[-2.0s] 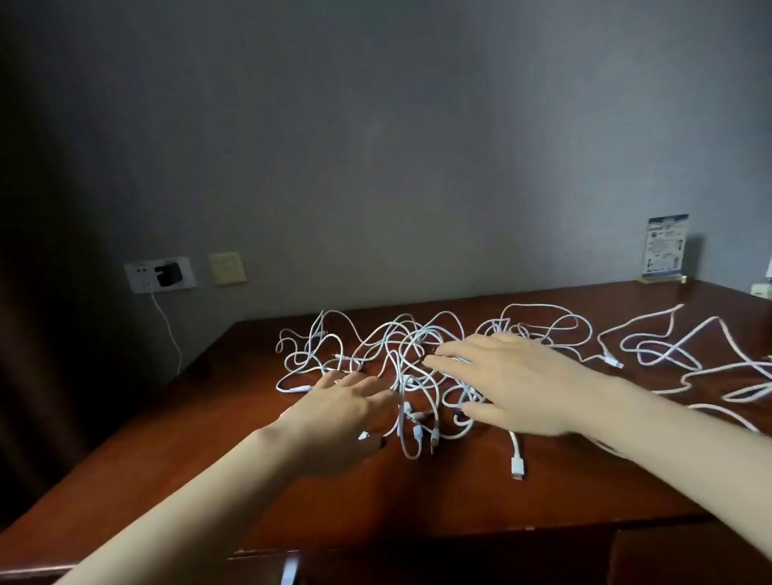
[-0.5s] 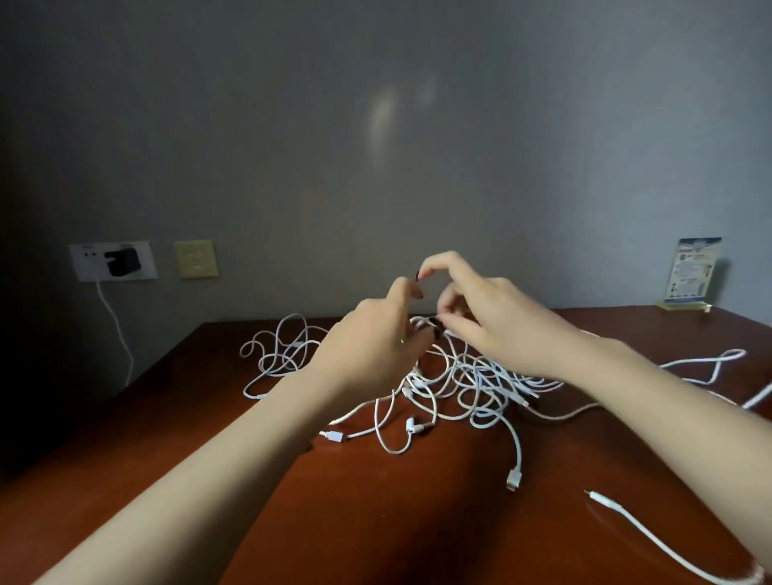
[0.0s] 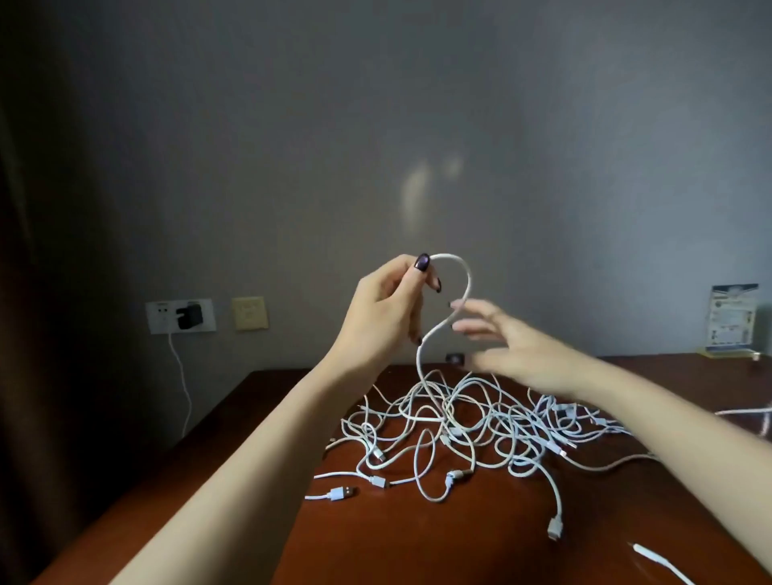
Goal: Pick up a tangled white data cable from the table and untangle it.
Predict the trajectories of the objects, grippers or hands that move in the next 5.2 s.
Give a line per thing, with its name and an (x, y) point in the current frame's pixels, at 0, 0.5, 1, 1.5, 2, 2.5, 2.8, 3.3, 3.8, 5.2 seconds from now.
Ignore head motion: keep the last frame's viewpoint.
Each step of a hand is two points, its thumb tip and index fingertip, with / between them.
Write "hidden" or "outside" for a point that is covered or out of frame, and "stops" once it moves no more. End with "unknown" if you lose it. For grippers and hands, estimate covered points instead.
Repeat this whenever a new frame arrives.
thick white data cable: (449, 316) (396, 346) (500, 324) (406, 315) (422, 274) (527, 260) (573, 323) (489, 509) (460, 480) (393, 498)
left hand: (422, 257)/(435, 290) (394, 299)/(397, 296) (454, 338)/(460, 361) (391, 248)/(405, 270) (373, 273)/(402, 278) (474, 270)/(504, 268) (491, 363)/(536, 333) (444, 410)/(465, 387) (419, 405)/(436, 389) (353, 398)/(361, 413)
right hand: (445, 356)/(439, 305) (453, 373)/(446, 390) (462, 257)/(420, 252) (429, 410)/(421, 365) (496, 263)/(491, 281) (637, 115)/(592, 113) (701, 264)/(666, 256) (485, 407)/(472, 384) (459, 448)/(448, 451) (443, 524)/(452, 543)

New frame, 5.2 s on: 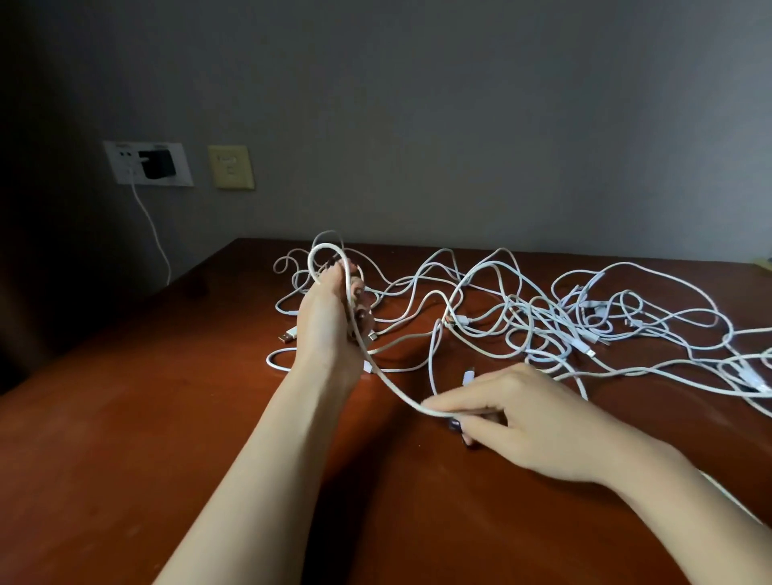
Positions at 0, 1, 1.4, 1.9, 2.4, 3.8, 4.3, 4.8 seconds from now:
thick white data cable: (386, 380) (414, 378) (486, 354) (491, 345) (456, 319) (480, 341) (485, 366) (441, 321)
left hand: (346, 262)/(354, 279) (392, 254)/(405, 275) (516, 359)/(504, 379) (524, 346)/(514, 406) (478, 296)/(499, 318) (488, 307)/(505, 332) (523, 380)/(520, 400) (450, 300)/(479, 320)
right hand: (442, 413)/(450, 432) (467, 363)/(472, 369) unknown

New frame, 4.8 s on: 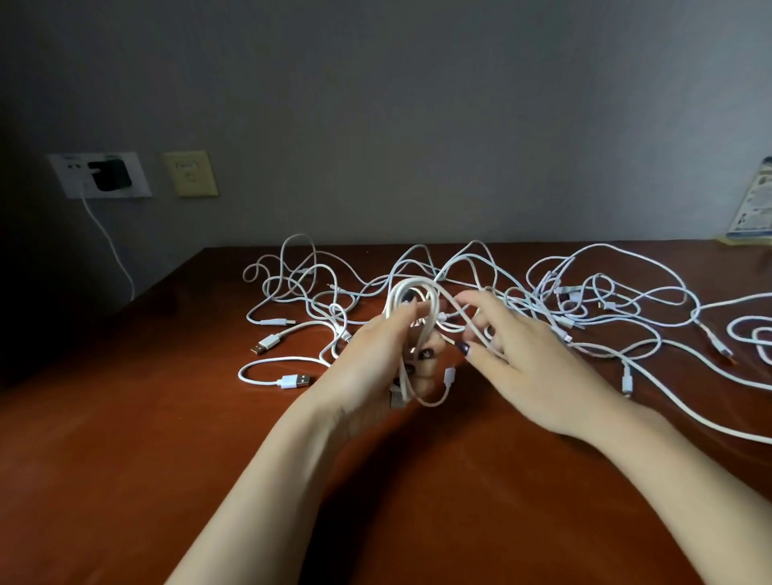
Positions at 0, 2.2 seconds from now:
thick white data cable: (416, 320) (459, 363)
left hand: (424, 297)/(454, 315) (482, 342)/(481, 337)
right hand: (458, 338)/(442, 299) (477, 320)/(482, 323)

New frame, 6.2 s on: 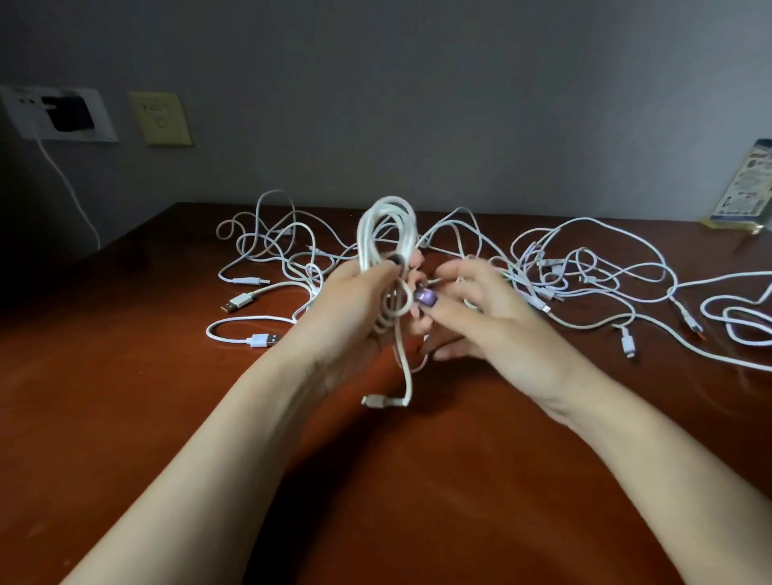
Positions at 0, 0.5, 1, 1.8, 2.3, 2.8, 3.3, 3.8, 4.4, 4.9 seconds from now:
thick white data cable: (388, 259) (435, 290) (490, 297) (479, 295) (503, 287) (459, 327) (504, 266) (508, 250) (468, 315) (491, 286)
left hand: (408, 262)/(432, 264) (449, 312)/(452, 331) (434, 243)/(515, 329) (432, 313)/(435, 308) (473, 365)/(509, 359) (423, 279)/(430, 259) (485, 304)/(478, 289) (494, 305)/(498, 297) (454, 307)/(426, 270) (484, 293)/(476, 266)
right hand: (415, 286)/(418, 273) (451, 254)/(449, 225) (502, 220)/(507, 252) (501, 234)/(498, 256) (552, 198)/(540, 229) (459, 274)/(463, 294) (533, 223)/(533, 245) (551, 218)/(540, 243) (466, 263)/(487, 284) (507, 238)/(514, 263)

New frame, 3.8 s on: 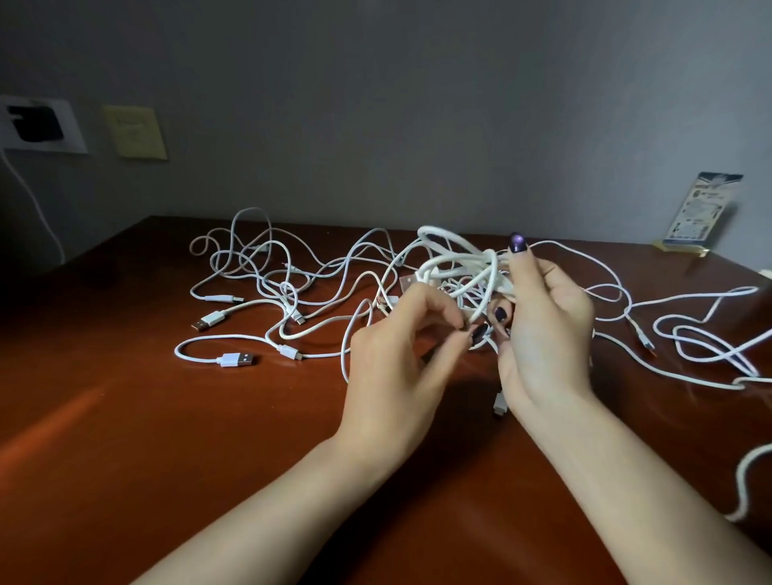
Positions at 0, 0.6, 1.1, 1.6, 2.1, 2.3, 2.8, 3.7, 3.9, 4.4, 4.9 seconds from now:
thick white data cable: (473, 275) (435, 336) (457, 309) (443, 301) (430, 307) (429, 311) (432, 320) (434, 330) (433, 330) (441, 324) (429, 324)
left hand: (459, 327)/(461, 321) (422, 329)/(395, 293) (449, 316)/(442, 289) (406, 315)/(432, 284) (397, 322)/(435, 281) (397, 320)/(436, 296) (417, 317)/(421, 305) (413, 310)/(412, 319) (412, 316)/(417, 325) (407, 332)/(430, 307) (398, 344)/(410, 328)
right hand: (512, 245)/(502, 268) (433, 287)/(452, 307) (472, 263)/(478, 286) (462, 261)/(467, 281) (438, 283)/(424, 292) (438, 285)/(425, 296) (434, 297)/(425, 302) (426, 315)/(425, 317) (428, 315)/(427, 317) (437, 307)/(439, 308) (424, 318)/(423, 308)

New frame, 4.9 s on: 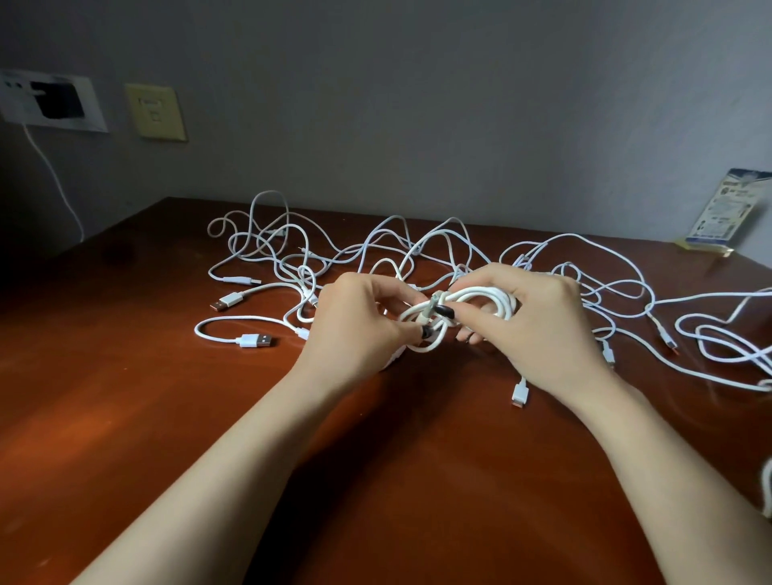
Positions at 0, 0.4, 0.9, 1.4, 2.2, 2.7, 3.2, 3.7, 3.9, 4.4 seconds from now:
thick white data cable: (452, 311) (451, 312) (456, 314) (455, 318) (450, 315) (460, 313) (464, 343) (462, 294) (466, 304) (493, 305)
left hand: (419, 331)/(433, 315) (427, 328)/(440, 298) (429, 297)/(440, 321) (433, 314)/(440, 314) (421, 316)/(429, 319) (447, 296)/(456, 323) (459, 337)/(468, 341) (450, 295)/(465, 292) (455, 309)/(464, 297) (429, 290)/(448, 286)
right hand: (448, 305)/(447, 294) (450, 302)/(449, 286) (445, 308)/(447, 293) (444, 314)/(444, 292) (444, 314)/(440, 299) (468, 298)/(458, 294) (446, 308)/(449, 320) (469, 257)/(451, 268) (447, 276)/(421, 287) (479, 278)/(458, 285)

